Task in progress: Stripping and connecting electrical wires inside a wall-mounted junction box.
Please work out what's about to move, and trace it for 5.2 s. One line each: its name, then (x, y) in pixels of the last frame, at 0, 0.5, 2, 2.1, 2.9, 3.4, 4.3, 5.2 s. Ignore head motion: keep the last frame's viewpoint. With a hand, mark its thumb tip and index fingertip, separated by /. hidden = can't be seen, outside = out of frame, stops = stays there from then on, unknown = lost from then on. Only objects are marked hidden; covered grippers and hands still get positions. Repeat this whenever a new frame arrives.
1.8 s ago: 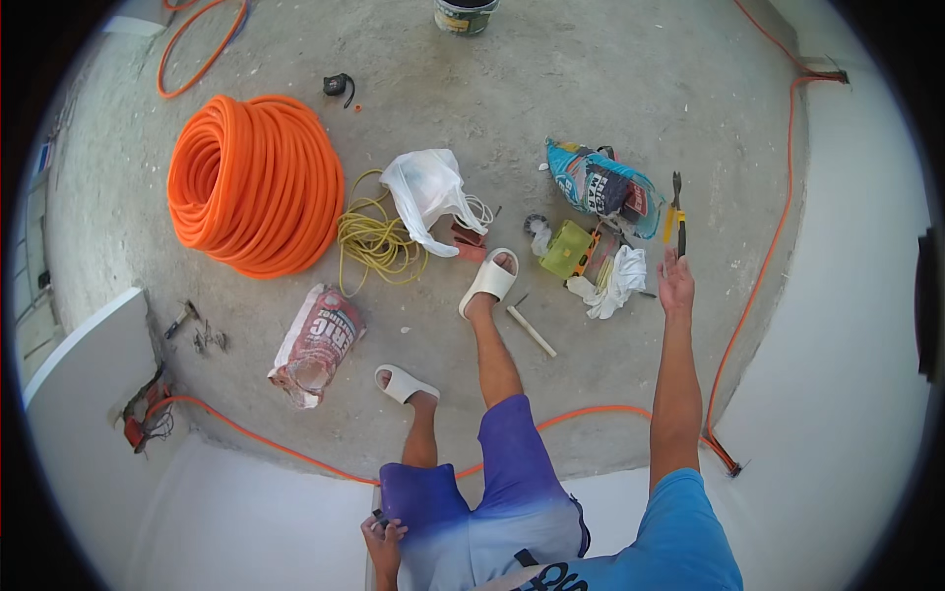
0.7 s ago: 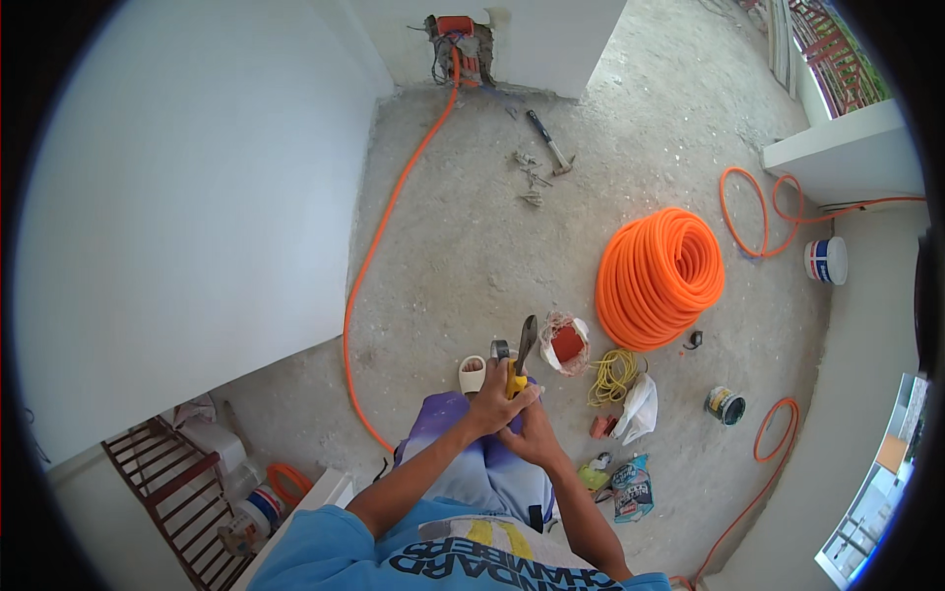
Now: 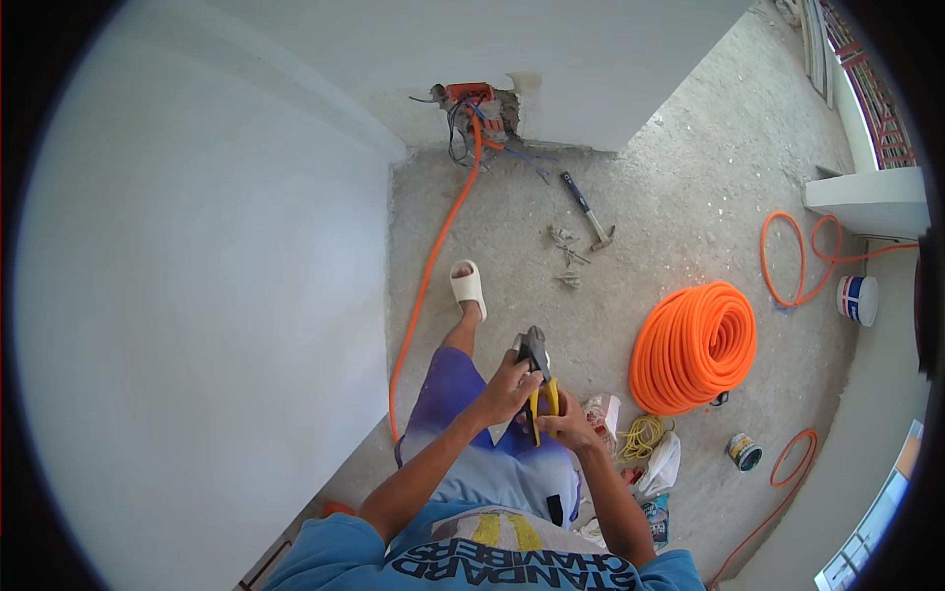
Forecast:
yellow-handled cutting pliers: (540, 378) (556, 220) hidden hidden hidden hidden (555, 242) (555, 242)
roll of black electrical tape: (520, 349) (466, 207) (568, 228) (567, 228) hidden hidden hidden (561, 220)
bunch of black electrical wires: (459, 136) (459, 136) (459, 136) (459, 136) (460, 133) (484, 145) (464, 153) (475, 148)
left hand: (538, 375)/(537, 366) (464, 208)/(462, 197) (439, 132)/(436, 124) (440, 131)/(437, 123) (457, 129)/(461, 119) (474, 139)/(480, 136) (462, 146)/(476, 151) (489, 175)/(491, 167)
right hand: (537, 421)/(536, 392) (564, 264)/(572, 259) (561, 226)/(569, 228) (561, 227)/(569, 227) (456, 159)/(463, 153) (525, 148)/(523, 145) (477, 189)/(473, 180) (525, 177)/(526, 176)

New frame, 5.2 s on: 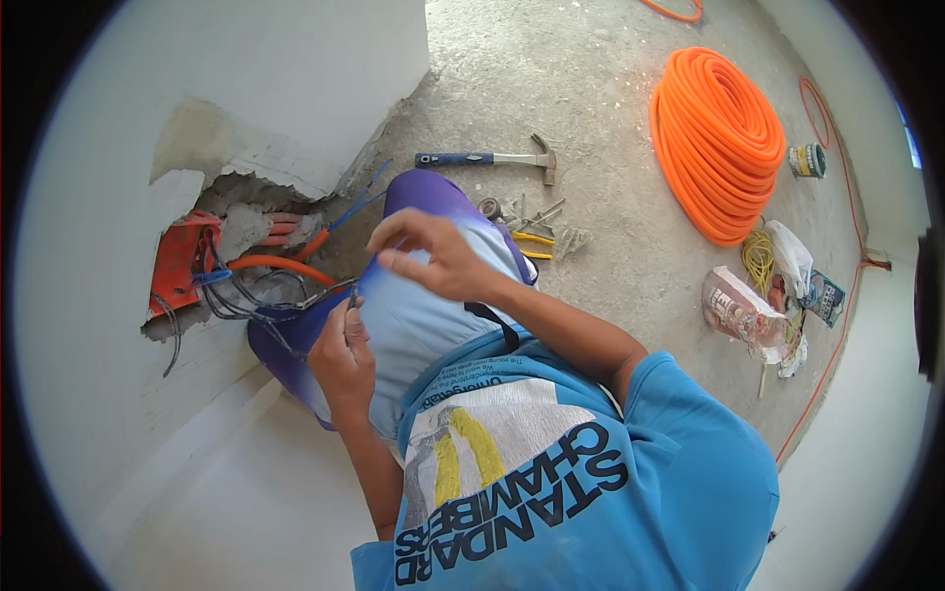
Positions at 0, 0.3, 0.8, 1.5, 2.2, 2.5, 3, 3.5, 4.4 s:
yellow-handled cutting pliers: (529, 241) (512, 246) (477, 258) (407, 283) (384, 302) (377, 306) (367, 278) (368, 307) (406, 292)
bunch of black electrical wires: (288, 310) (284, 315) (289, 355) (255, 404) (253, 410) (249, 411) (268, 337) (260, 344) (281, 336)
left hand: (354, 316)/(341, 298) (355, 307)/(351, 291) (382, 307)/(376, 292) (341, 388)/(344, 369) (337, 395)/(343, 380) (329, 392)/(332, 377) (353, 327)/(339, 294) (387, 304)/(412, 288) (423, 270)/(440, 276)
right hand: (393, 245)/(393, 239) (525, 243)/(527, 236) (555, 261)/(561, 257) (431, 278)/(348, 283) (403, 285)/(325, 303) (389, 296)/(334, 301) (396, 322)/(362, 310) (408, 354)/(386, 356) (424, 341)/(416, 347)

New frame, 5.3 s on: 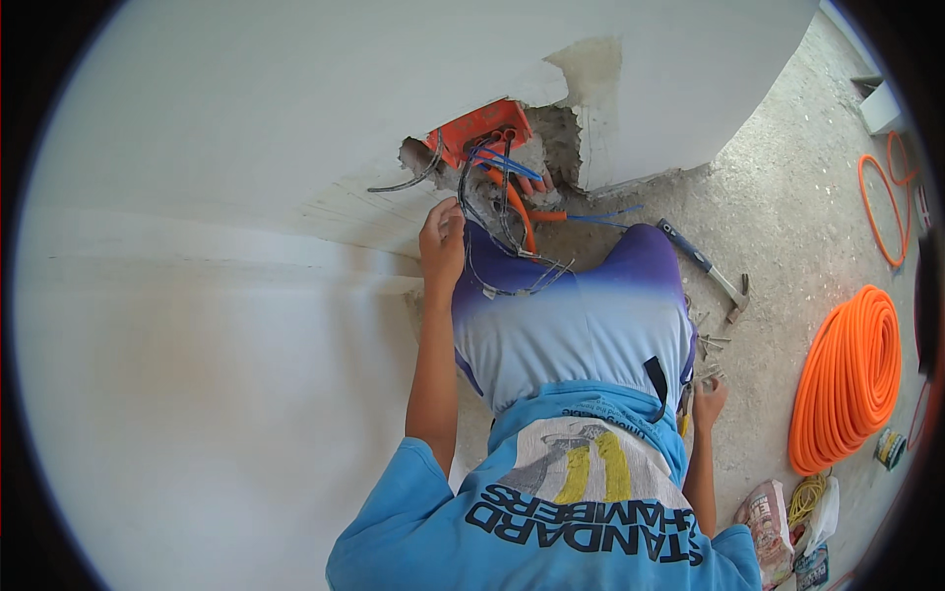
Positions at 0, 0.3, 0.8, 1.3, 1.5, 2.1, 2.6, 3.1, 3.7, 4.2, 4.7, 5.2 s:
bunch of black electrical wires: (480, 244) (493, 251) (543, 251) (548, 253) (549, 256) (530, 259) (552, 248) (544, 230) (550, 231) (522, 237) (507, 233) (517, 217)
left hand: (456, 211)/(455, 201) (476, 226)/(468, 213) (533, 226)/(519, 213) (539, 227)/(525, 216) (539, 232)/(523, 214) (540, 289)/(523, 257) (537, 265)/(530, 238) (517, 198)/(520, 179) (523, 192)/(521, 176) (472, 206)/(458, 189) (467, 199)/(460, 192) (481, 190)/(475, 191)
right hand: (700, 382)/(715, 377) (632, 303)/(638, 289) (588, 294)/(584, 265) (618, 284)/(604, 236) (618, 272)/(605, 243) (638, 250)/(627, 242) (704, 207)/(642, 217) (627, 279)/(627, 273) (602, 268)/(602, 249) (612, 258)/(612, 251) (631, 247)/(630, 245) (676, 193)/(672, 194)

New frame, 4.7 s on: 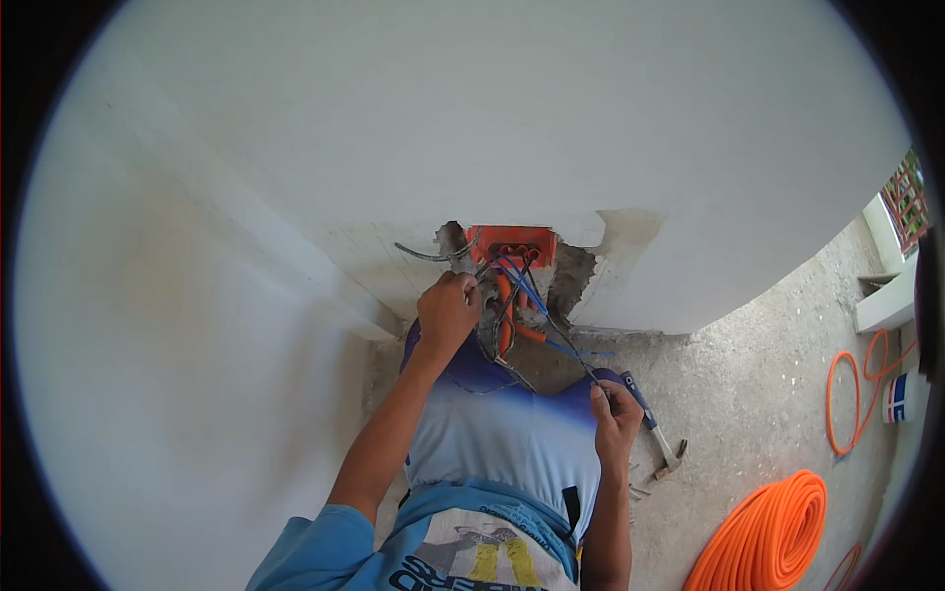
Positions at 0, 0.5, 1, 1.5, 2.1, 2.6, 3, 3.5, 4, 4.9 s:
bunch of black electrical wires: (495, 337) (508, 326) (557, 319) (564, 344) (522, 355) (499, 338) (537, 313) (562, 312) (539, 345) (506, 350)
pair of blue electrical wires: (524, 288) (524, 288) (524, 288) (524, 288) (524, 288) (524, 288) (518, 290) (483, 280) (474, 326) (473, 329)
left hand: (474, 291)/(470, 283) (490, 290)/(483, 288) (549, 320)/(535, 293) (560, 337)/(562, 313) (520, 326)/(528, 316) (497, 299)/(501, 284) (544, 310)/(549, 300) (521, 307)/(504, 301) (532, 275)/(532, 287) (487, 283)/(499, 281)
right hand: (594, 389)/(594, 388) (651, 357)/(648, 356) (677, 338)/(675, 334) (590, 412)/(590, 405) (557, 385)/(563, 373) (598, 371)/(599, 365) (569, 364)/(568, 342) (610, 363)/(611, 353) (610, 400)/(581, 369) (609, 454)/(609, 450)

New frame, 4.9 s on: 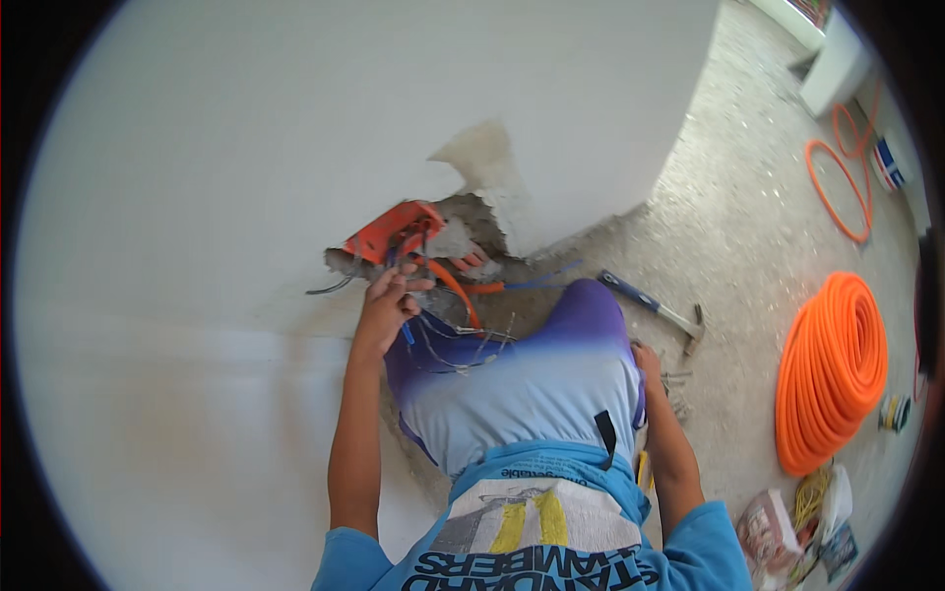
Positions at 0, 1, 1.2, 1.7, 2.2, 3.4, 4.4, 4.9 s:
roll of black electrical tape: hidden (419, 274) (420, 275) (435, 280) (443, 280) (446, 262) (434, 251) (436, 248)
bunch of black electrical wires: (443, 322) (406, 328) (415, 333) (407, 285) (418, 300) (454, 304) (454, 297) (448, 290)
pair of blue electrical wires: (405, 322) (356, 281) (351, 305) (364, 309) (413, 265) stops
left hand: (387, 277)/(399, 268) (397, 290)/(394, 271) (411, 286)/(405, 269) (422, 294)/(420, 291) (433, 289)/(425, 289) (420, 268)/(419, 256) (438, 267)/(427, 243) (436, 260)/(433, 246)
right hand: (620, 347)/(619, 344) (418, 282)/(420, 271) (427, 281)/(428, 267) (439, 291)/(431, 276) (448, 287)/(446, 279) (443, 257)/(440, 255) (438, 247)/(438, 249) (440, 248)/(445, 246)

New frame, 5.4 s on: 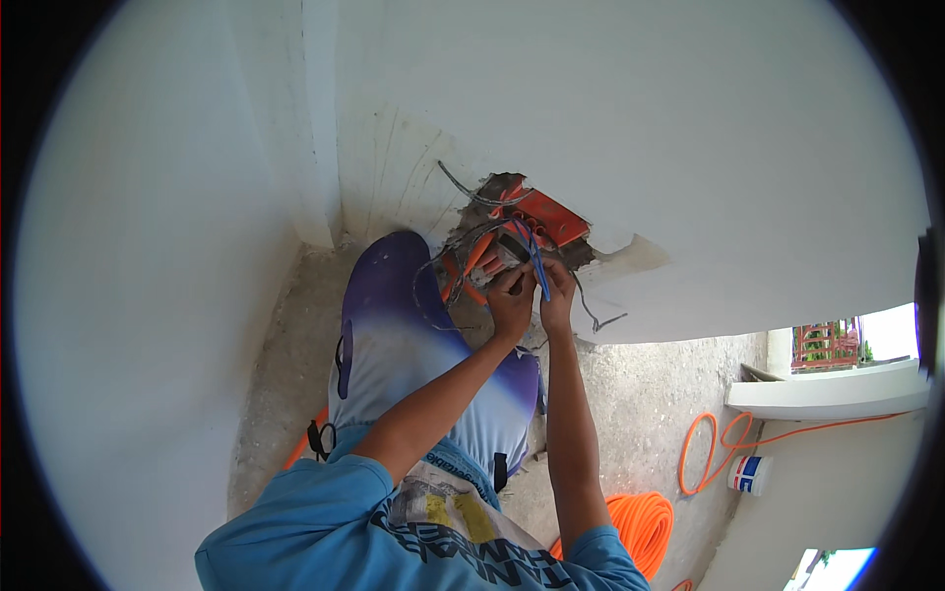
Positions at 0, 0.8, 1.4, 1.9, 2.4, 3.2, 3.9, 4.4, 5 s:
roll of black electrical tape: (521, 281) (523, 268) (513, 274) (519, 262) (518, 271) (512, 301) (494, 269) (519, 269) (521, 278)
bunch of black electrical wires: (509, 288) (498, 278) (496, 279) (493, 268) (488, 264) (480, 280) (474, 273) (486, 272) (489, 268)
left hand: (528, 269)/(530, 266) (511, 262)/(513, 257) (515, 268)/(517, 270) (509, 251)/(508, 269) (512, 249)/(510, 258) (491, 247)/(500, 247) (498, 237)/(506, 228) (488, 257)/(494, 254) (506, 270)/(503, 269)
right hand: (539, 268)/(535, 261) (534, 269)/(529, 266) (525, 269)/(521, 266) (523, 269)/(526, 267) (508, 275)/(514, 256) (505, 310)/(511, 301) (480, 275)/(495, 248) (502, 275)/(512, 259) (513, 282)/(518, 262)

